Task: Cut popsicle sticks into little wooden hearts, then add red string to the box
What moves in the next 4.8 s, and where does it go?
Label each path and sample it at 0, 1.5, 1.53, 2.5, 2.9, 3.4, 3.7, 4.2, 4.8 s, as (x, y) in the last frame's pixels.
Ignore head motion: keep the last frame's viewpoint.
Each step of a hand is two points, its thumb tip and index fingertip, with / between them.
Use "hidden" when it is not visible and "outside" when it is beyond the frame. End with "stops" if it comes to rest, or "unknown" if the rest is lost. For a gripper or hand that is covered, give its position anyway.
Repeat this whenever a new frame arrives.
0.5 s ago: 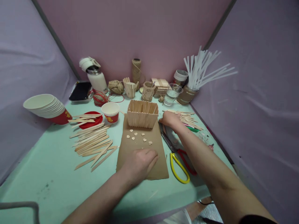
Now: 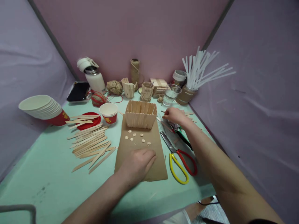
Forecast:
green and black pruning shears: (178, 130) (180, 131) (180, 131) (191, 155) (201, 173) (162, 181) (155, 182) (150, 181) (150, 181)
wooden popsicle stick: hidden (144, 142) (144, 142) (154, 176) (145, 164) (135, 178) (135, 183) (136, 181) (139, 182)
gray pen with red cap: (165, 116) (170, 124) stops
left hand: (154, 156)/(154, 160) (148, 139)/(148, 145) (148, 139)/(148, 144) (162, 178)/(167, 180) (146, 165)/(154, 168) (138, 165)/(140, 165) (137, 166)/(138, 170) (139, 166)/(139, 167) (141, 166)/(140, 167)
right hand: (164, 116)/(165, 117) (181, 138)/(186, 141) (181, 138)/(186, 141) unknown

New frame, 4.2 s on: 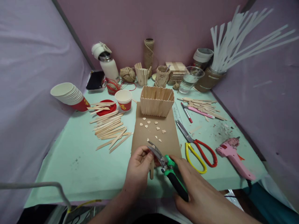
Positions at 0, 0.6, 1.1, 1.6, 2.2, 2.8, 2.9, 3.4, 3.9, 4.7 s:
green and black pruning shears: (167, 164) (167, 165) (168, 164) (169, 164) (168, 161) (168, 159) (168, 159) (168, 161) (167, 162) (176, 156)
wooden popsicle stick: (152, 163) (154, 164) (155, 164) (156, 165) (153, 167) (153, 166) (153, 166) (154, 170) (153, 171) (149, 154)
left hand: (155, 150)/(155, 151) (157, 150)/(155, 151) (158, 149)/(156, 150) (161, 149)/(161, 158) (160, 146)/(160, 156) (161, 145)/(160, 154) (160, 146)/(160, 155) (161, 148)/(160, 157) (160, 148)/(160, 158) (147, 140)/(148, 146)
right hand: (177, 193)/(165, 159) (177, 194)/(164, 159) (178, 192)/(164, 165) (180, 196)/(164, 166) (179, 193)/(158, 165) (181, 192)/(159, 164) (181, 193)/(159, 164) (179, 191)/(158, 168) (177, 190)/(163, 179) (186, 187)/(178, 187)

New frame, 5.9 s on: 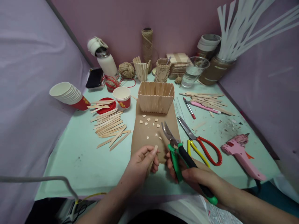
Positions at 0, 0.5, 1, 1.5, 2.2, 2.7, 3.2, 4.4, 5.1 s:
green and black pruning shears: (176, 148) (171, 164) (169, 164) (169, 164) (169, 165) (169, 165) (169, 163) (210, 112) (205, 110)
wooden popsicle stick: (152, 161) (153, 162) (154, 162) (154, 162) (154, 165) (155, 168) (154, 168) hidden hidden
left hand: (158, 147)/(159, 153) (159, 147)/(156, 150) (160, 148)/(157, 152) (161, 149)/(158, 154) (161, 149)/(158, 154) (161, 149)/(158, 155) (163, 147)/(158, 153) (119, 125)/(120, 124) (146, 118)/(148, 119)
right hand: (182, 173)/(170, 164) (180, 198)/(163, 162) (178, 198)/(162, 163) (179, 199)/(161, 163) (182, 201)/(161, 170) (181, 200)/(164, 174) (179, 194)/(162, 173) (201, 120)/(213, 111) (181, 84)/(179, 86)

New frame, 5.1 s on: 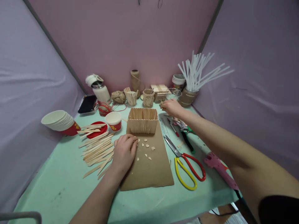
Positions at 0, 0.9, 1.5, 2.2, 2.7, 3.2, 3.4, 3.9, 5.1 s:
small wooden heart: hidden hidden hidden (157, 162) (148, 150) (155, 148) stops
left hand: (136, 140)/(138, 140) (143, 146)/(144, 144) (143, 146)/(143, 148) (141, 143)/(143, 141) (149, 149)/(146, 147) (137, 145)/(137, 146) (145, 149)/(145, 147) (160, 173)/(157, 167) (148, 157)/(148, 158)
right hand: (164, 109)/(163, 110) (175, 134)/(174, 136) (158, 166)/(159, 170) (160, 162)/(158, 162) (150, 155)/(147, 150) (165, 150)/(162, 149) (162, 155)/(160, 156) (159, 171)/(156, 169) (153, 152)/(146, 152)

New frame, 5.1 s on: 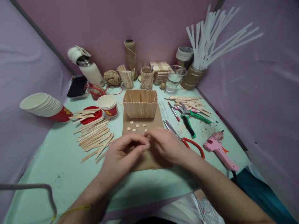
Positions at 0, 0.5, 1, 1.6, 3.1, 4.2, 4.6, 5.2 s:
left hand: (145, 144)/(144, 145) (124, 133)/(121, 133) (158, 146)/(160, 151) (160, 137)/(161, 141) (149, 142)/(150, 145) (157, 144)/(161, 143) (160, 148)/(163, 147) (157, 145)/(158, 145)
right hand: (151, 138)/(143, 138) (179, 104)/(179, 110) (171, 124)/(170, 113) (167, 122)/(170, 125) (298, 207)/(245, 168) (176, 150)/(176, 155) (175, 150)/(175, 153) (175, 148)/(175, 151)

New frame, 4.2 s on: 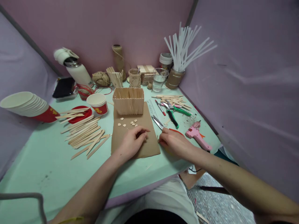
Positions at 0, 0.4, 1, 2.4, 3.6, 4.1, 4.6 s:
left hand: (146, 134)/(149, 133) (148, 137)/(151, 137) (145, 135)/(147, 135) (141, 117)/(139, 121) (143, 131)/(148, 127) (139, 130)/(145, 126) (137, 128)/(144, 120)
right hand: (162, 139)/(163, 144) (162, 139)/(162, 142) (162, 138)/(162, 140) (142, 129)/(140, 130) (154, 129)/(155, 126) unknown

